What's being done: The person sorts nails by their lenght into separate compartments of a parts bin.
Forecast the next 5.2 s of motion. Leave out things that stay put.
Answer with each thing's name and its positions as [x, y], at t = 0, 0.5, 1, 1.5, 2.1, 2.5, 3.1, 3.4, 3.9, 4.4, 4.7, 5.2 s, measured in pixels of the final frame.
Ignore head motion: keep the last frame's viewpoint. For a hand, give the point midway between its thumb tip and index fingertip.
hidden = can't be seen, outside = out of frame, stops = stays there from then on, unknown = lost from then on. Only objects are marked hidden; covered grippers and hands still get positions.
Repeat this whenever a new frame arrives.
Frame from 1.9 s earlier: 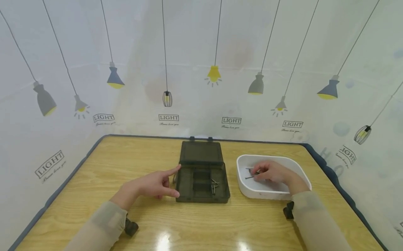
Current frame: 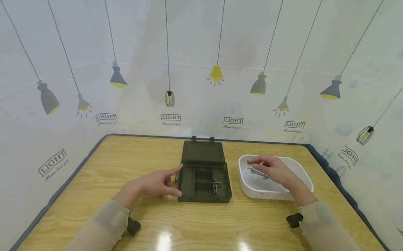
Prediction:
long steel nail: [251, 163] [242, 162] [229, 161] [218, 166] [202, 171] [195, 175] [185, 188] stops
right hand: [248, 162] [240, 161] [227, 159] [216, 161] [202, 164] [195, 167] [202, 168] [222, 161] [254, 160] [265, 174] stops

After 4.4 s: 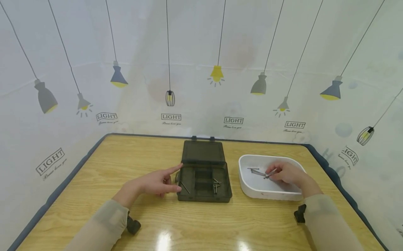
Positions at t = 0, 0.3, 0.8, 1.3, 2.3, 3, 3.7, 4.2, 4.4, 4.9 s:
long steel nail: [269, 175] [267, 174] [267, 174] [266, 173] [255, 161] [239, 159] [219, 162] [208, 165] [205, 167] [199, 170]
right hand: [266, 174] [264, 173] [264, 174] [263, 173] [251, 159] [236, 157] [216, 159] [207, 161] [205, 162] [199, 164]

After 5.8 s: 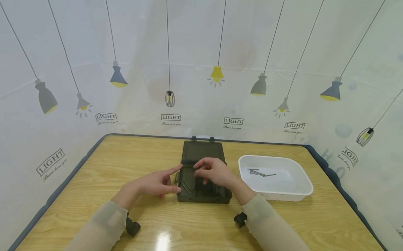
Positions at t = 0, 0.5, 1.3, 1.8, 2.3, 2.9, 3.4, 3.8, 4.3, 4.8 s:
long steel nail: hidden hidden [255, 172] [256, 172] [256, 172] [256, 173] [256, 166] [254, 160] [247, 159] [230, 162]
right hand: [196, 168] [228, 160] [255, 171] [255, 172] [255, 172] [256, 171] [255, 166] [252, 161] [244, 155] [228, 157]

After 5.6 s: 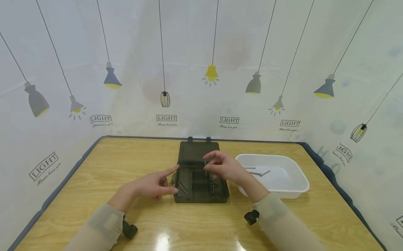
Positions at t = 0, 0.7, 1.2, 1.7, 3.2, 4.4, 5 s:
long steel nail: [205, 168] [193, 176] [187, 189] stops
long steel nail: [254, 173] [254, 173] [254, 173] [254, 173] [254, 173] [252, 167] [245, 161]
right hand: [205, 161] [194, 169] [192, 171] [209, 166] [252, 173] [251, 166] [244, 161]

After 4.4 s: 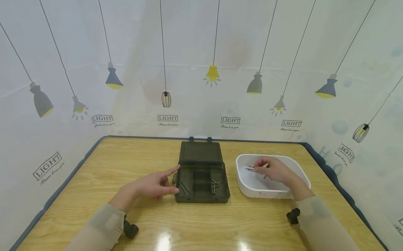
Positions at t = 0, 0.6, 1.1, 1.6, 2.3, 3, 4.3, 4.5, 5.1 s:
long steel nail: [253, 167] [246, 161] [234, 164] [218, 165] [198, 170] [191, 178] [186, 187] stops
right hand: [252, 166] [245, 161] [232, 162] [217, 162] [198, 166] [192, 171] [255, 165] [260, 170] [262, 174]

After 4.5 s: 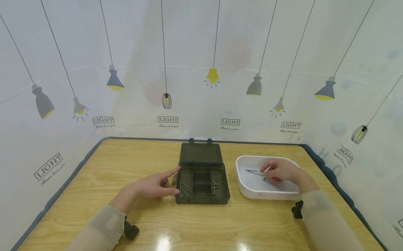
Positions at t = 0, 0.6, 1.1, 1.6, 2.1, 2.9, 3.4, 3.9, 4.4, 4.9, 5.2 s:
long steel nail: [266, 176] [266, 175] [265, 176] [265, 175] [263, 171] [251, 162] [240, 162] [226, 167] [213, 170] [205, 173] [197, 175]
right hand: [260, 172] [261, 175] [262, 175] [262, 175] [260, 171] [247, 162] [238, 162] [225, 165] [213, 167] [203, 168] [198, 170]

